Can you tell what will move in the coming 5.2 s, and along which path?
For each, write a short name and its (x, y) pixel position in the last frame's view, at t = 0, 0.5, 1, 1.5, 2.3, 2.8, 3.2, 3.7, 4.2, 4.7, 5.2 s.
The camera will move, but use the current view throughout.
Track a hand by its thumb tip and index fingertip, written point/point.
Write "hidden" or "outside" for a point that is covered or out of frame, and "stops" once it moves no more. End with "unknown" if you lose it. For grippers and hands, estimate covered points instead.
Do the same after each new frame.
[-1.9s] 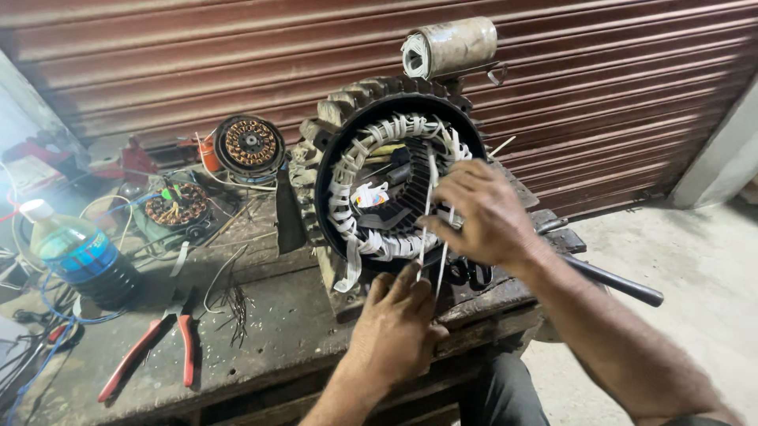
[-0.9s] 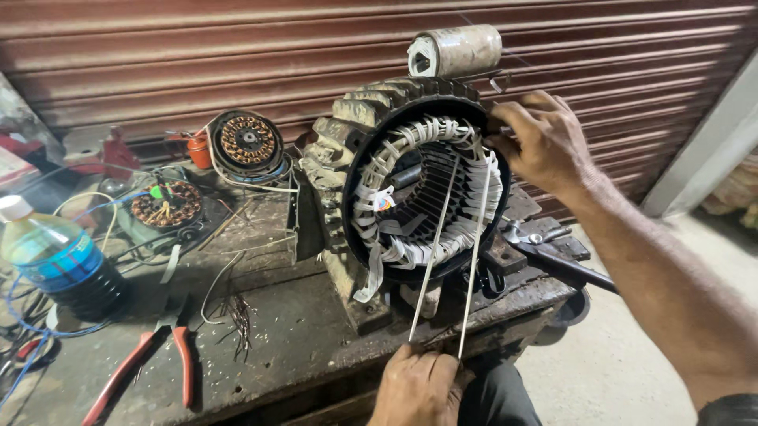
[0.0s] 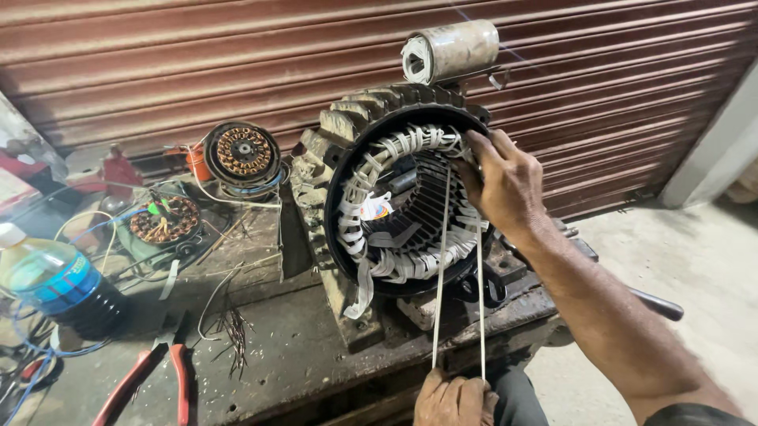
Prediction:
white binding tape: (441, 278) (428, 275) (434, 277) (444, 280) (439, 282) (458, 300) (461, 276) (461, 280) (461, 295) (445, 279) (444, 274)
ball-peen hammer with dark handle: (635, 296) (635, 296) (600, 288) (570, 218) (556, 210) (512, 223) (523, 197) (524, 192) (551, 211) (624, 268) (622, 279)
left hand: (493, 397)/(478, 390) (448, 413)/(443, 404) (468, 393)/(478, 378) (481, 391)/(482, 368) (483, 397)/(483, 369) (506, 384)/(507, 360) (501, 386)/(501, 356) (506, 387)/(505, 355) (502, 390)/(504, 359) (486, 384)/(485, 363) (490, 379)/(488, 360)
right hand: (461, 159)/(469, 136) (527, 201)/(531, 193) (537, 242)/(532, 229) (525, 169)/(529, 149) (516, 166)/(528, 138) (445, 234)/(427, 229) (454, 230)/(436, 219) (463, 205)/(437, 193) (493, 213)/(468, 217) (553, 217)/(558, 192) (513, 188)/(514, 179)

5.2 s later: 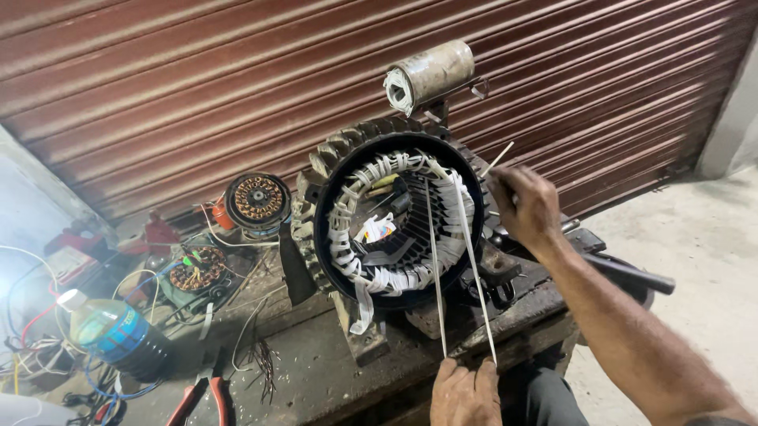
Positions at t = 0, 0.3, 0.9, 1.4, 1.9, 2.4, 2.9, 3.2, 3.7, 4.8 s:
white binding tape: (437, 282) (438, 284) (454, 305) (475, 207) (488, 218) (485, 206) (443, 207) (442, 219) (453, 268) (404, 298)
left hand: (495, 378)/(490, 359) (493, 376)/(489, 357) (526, 395)/(519, 365) (426, 222)/(427, 222) (431, 186)/(423, 186) (452, 205)/(431, 200) (445, 258)/(426, 259) (456, 314)/(428, 292) (440, 368)/(420, 372) (440, 399)/(437, 387)
right hand: (489, 190)/(490, 182) (423, 165)/(425, 140) (435, 252)/(459, 242) (481, 163)/(480, 179) (461, 156)/(461, 169) (467, 142)/(464, 153) (491, 138)/(489, 148) (490, 148)/(499, 143) (451, 193)/(464, 172) (430, 184)/(447, 166)

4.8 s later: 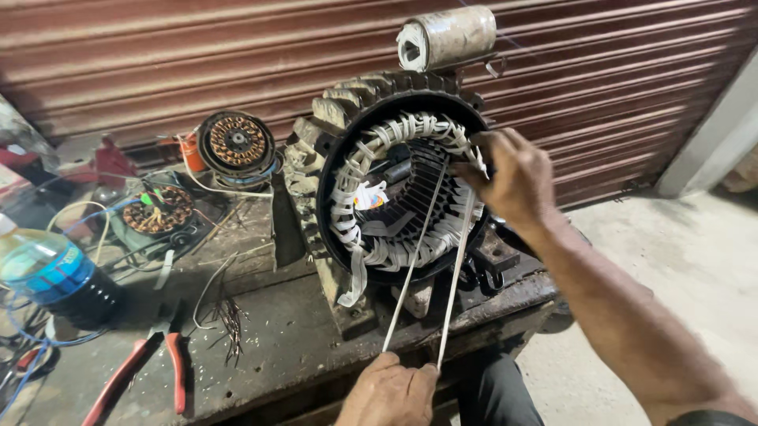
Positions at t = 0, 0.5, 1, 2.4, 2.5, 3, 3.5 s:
white binding tape: (410, 275) (419, 285) (417, 264) (428, 276) (425, 275) (424, 284) (426, 285)
ball-peen hammer with dark handle: (561, 254) (561, 254) (579, 267) (539, 186) (538, 190) (569, 188) (558, 201)
left hand: (434, 384)/(432, 371) (458, 394)/(450, 378) (414, 400)/(426, 396) (454, 380)/(460, 361) (455, 378)/(460, 360) (448, 385)/(453, 361) (449, 379)/(456, 355)
right hand: (458, 154)/(481, 138) (468, 156)/(474, 140) (535, 252)/(540, 238) (521, 177)/(536, 136) (519, 182)/(533, 143) (498, 195)/(480, 180) (470, 216)/(499, 197)

